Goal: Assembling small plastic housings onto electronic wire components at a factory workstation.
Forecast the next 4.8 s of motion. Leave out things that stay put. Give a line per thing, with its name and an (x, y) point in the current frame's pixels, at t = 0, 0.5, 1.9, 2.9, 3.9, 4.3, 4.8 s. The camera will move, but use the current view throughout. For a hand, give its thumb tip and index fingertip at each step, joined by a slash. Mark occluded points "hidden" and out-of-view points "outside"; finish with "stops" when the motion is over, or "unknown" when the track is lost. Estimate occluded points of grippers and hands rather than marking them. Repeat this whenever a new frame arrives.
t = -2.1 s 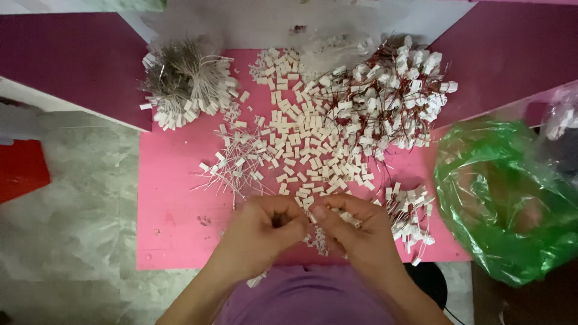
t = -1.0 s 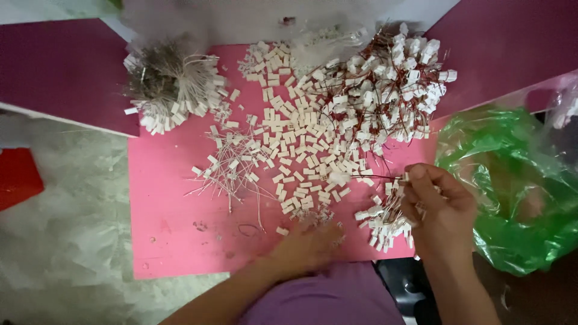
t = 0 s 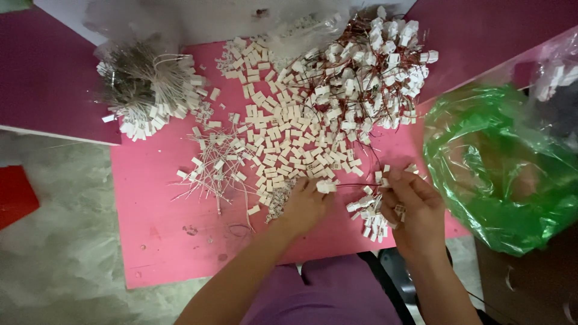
red-black wire with white plug: (349, 185) (306, 221) (279, 223) (289, 240) (251, 247) (259, 251) (269, 264)
white two-lead wire with connector: hidden hidden hidden hidden (256, 191) (261, 193) (264, 213)
heap of tiny translucent plastic clips: (281, 200) hidden (256, 201) stops
handful of cream plastic housings: (399, 211) (345, 212) (310, 241) hidden hidden hidden (298, 243)
left hand: (320, 207)/(331, 192) (307, 197)/(311, 201) (270, 228)/(278, 209) (245, 198)/(252, 191) (244, 175)/(250, 175) (247, 173)/(252, 172) (267, 200)/(272, 198)
right hand: (397, 175)/(389, 175) (323, 207)/(318, 197) (295, 210)/(295, 214) (306, 212)/(307, 220) (262, 213)/(266, 192) (269, 215)/(267, 212) (276, 212)/(271, 219)

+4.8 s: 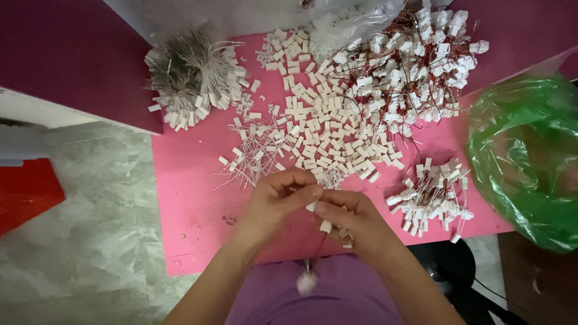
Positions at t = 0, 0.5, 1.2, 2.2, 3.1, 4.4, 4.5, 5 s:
red-black wire with white plug: (316, 255) (308, 270) (334, 208) (328, 221) hidden (353, 214) (356, 213) (346, 212)
white two-lead wire with connector: (311, 204) (310, 191) (299, 215) (305, 236) hidden (338, 225) (336, 224) (331, 221)
handful of cream plastic housings: (345, 235) (357, 221) (377, 201) (368, 212) (379, 208) hidden hidden (378, 205)
left hand: (315, 190)/(320, 189) (297, 164)/(300, 164) (322, 187)/(323, 188) (329, 205)/(333, 209) (324, 211)/(320, 221) (300, 212)/(304, 204) (301, 212)/(304, 204) (306, 215)/(304, 203)
right hand: (323, 204)/(315, 211) (314, 222)/(307, 227) (354, 177)/(341, 173) (349, 190)/(340, 192) (345, 191)/(342, 187) (377, 198)/(371, 199) (372, 195)/(368, 202) (354, 199)/(352, 200)

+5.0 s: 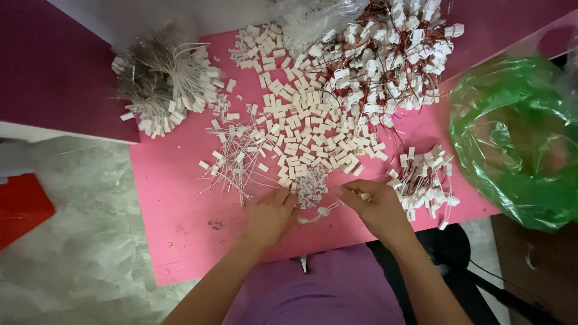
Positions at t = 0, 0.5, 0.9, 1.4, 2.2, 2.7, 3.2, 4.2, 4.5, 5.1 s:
red-black wire with white plug: (332, 206) (314, 198) (320, 197) (328, 198) (324, 200) (427, 185) hidden hidden hidden hidden
white two-lead wire with connector: (318, 216) (305, 202) (284, 201) (256, 199) (256, 212) (416, 191) hidden hidden hidden hidden
red-black wire with white plug: hidden hidden hidden hidden hidden hidden (354, 120) (329, 171) (323, 187) (318, 206)
handful of cream plastic housings: (364, 196) (354, 195) (355, 195) (359, 198) (359, 205) hidden hidden hidden (352, 219) (383, 186)
left hand: (296, 211)/(292, 199) (316, 206)/(314, 187) (320, 210)/(315, 196) (324, 204)/(329, 188) (318, 207)/(322, 193) (331, 155)/(328, 151) (353, 116)/(348, 126) (324, 178)/(330, 170) (317, 173)/(324, 170) (330, 192)/(338, 191)
right hand: (339, 192)/(338, 193) (329, 192)/(323, 194) (333, 190)/(334, 194) (339, 188)/(338, 194) (336, 194)/(333, 196) (456, 181)/(446, 180) (408, 158)/(398, 156) (329, 184)/(323, 193) (335, 183)/(324, 194) (351, 176)/(339, 174)

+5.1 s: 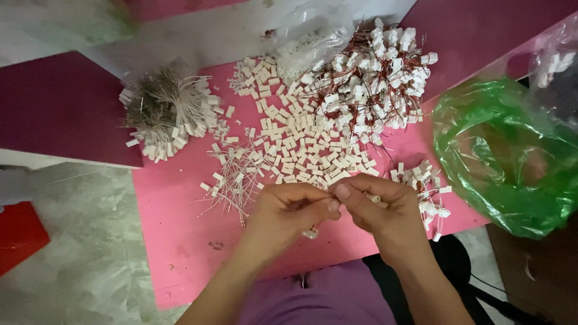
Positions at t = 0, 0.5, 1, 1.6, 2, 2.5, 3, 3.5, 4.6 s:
red-black wire with white plug: (318, 221) (322, 225) (312, 209) (305, 235) (299, 231) (283, 236) (281, 244) (299, 239) (314, 214)
handful of cream plastic housings: (376, 200) (367, 212) (358, 223) (339, 228) (355, 235) (353, 211) (359, 216) (360, 217) (355, 207)
left hand: (329, 207)/(336, 206) (335, 214)/(341, 208) (325, 209)/(325, 212) (322, 215)/(321, 220) (317, 211)/(311, 218) (303, 217)/(300, 223) (307, 226)/(301, 232) (317, 222)/(324, 228) (308, 219)/(313, 221)
right hand: (347, 192)/(336, 191) (350, 192)/(339, 191) (346, 187)/(329, 191) (329, 202)/(321, 197) (330, 215)/(313, 197) (327, 223)/(323, 207) (338, 226)/(331, 211) (336, 223)/(329, 213) (337, 208)/(329, 205)

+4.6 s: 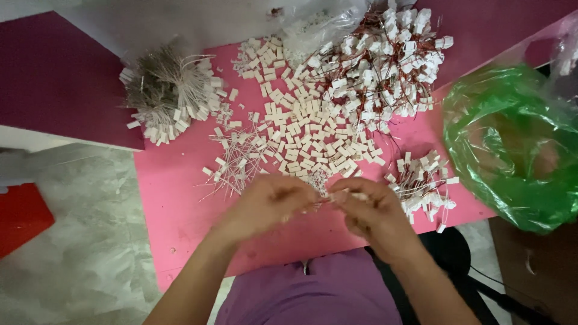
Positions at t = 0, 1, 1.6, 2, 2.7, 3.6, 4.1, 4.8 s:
red-black wire with white plug: (316, 202) (341, 212) (325, 210) (333, 203) (334, 199) (331, 219) (327, 229) (305, 230)
handful of cream plastic housings: (359, 196) hidden (358, 226) (360, 222) (360, 219) (371, 209) (362, 218) (332, 200)
left hand: (310, 207)/(315, 210) (309, 214)/(300, 204) (326, 218)/(326, 203) (329, 212)/(330, 193) (327, 208)/(331, 192) (270, 201)/(274, 193) (271, 191)/(272, 179) (250, 149)/(254, 148)
right hand: (340, 197)/(331, 193) (358, 194)/(358, 205) (336, 205)/(328, 210) (346, 193)/(339, 195) (347, 187)/(347, 196) (350, 200)/(351, 209) (341, 201)/(341, 214) (308, 203)/(302, 190)

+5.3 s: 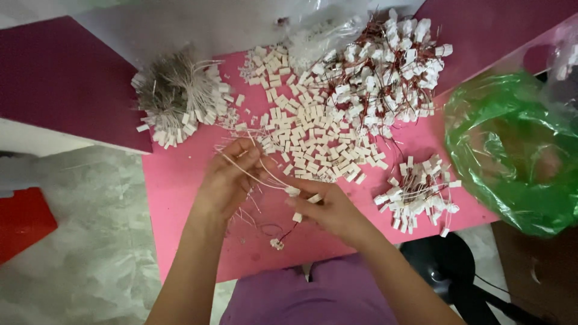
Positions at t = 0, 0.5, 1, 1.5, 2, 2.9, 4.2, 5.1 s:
red-black wire with white plug: (287, 233) (303, 241) (299, 252) (333, 223) (336, 216) (333, 213) (330, 208) (352, 220)
white two-lead wire with connector: (261, 172) (291, 178) (290, 192) (300, 229) (279, 256) (279, 260) hidden (333, 234)
handful of cream plastic housings: (314, 199) (335, 213) (321, 227) (375, 203) (376, 197) (370, 210) (362, 207) hidden
left hand: (252, 149)/(258, 145) (296, 189)/(306, 181) (283, 163)/(295, 160) (322, 203)/(332, 212) (328, 215)/(333, 226) (324, 221)/(324, 231) (328, 215)/(325, 224) (297, 208)/(297, 200)
right hand: (290, 200)/(286, 182) (312, 201)/(302, 204) (300, 226)/(294, 214) (348, 185)/(337, 187) (342, 192)/(339, 200) (355, 182)/(340, 193) (334, 197)/(327, 197) (366, 200)/(361, 211)

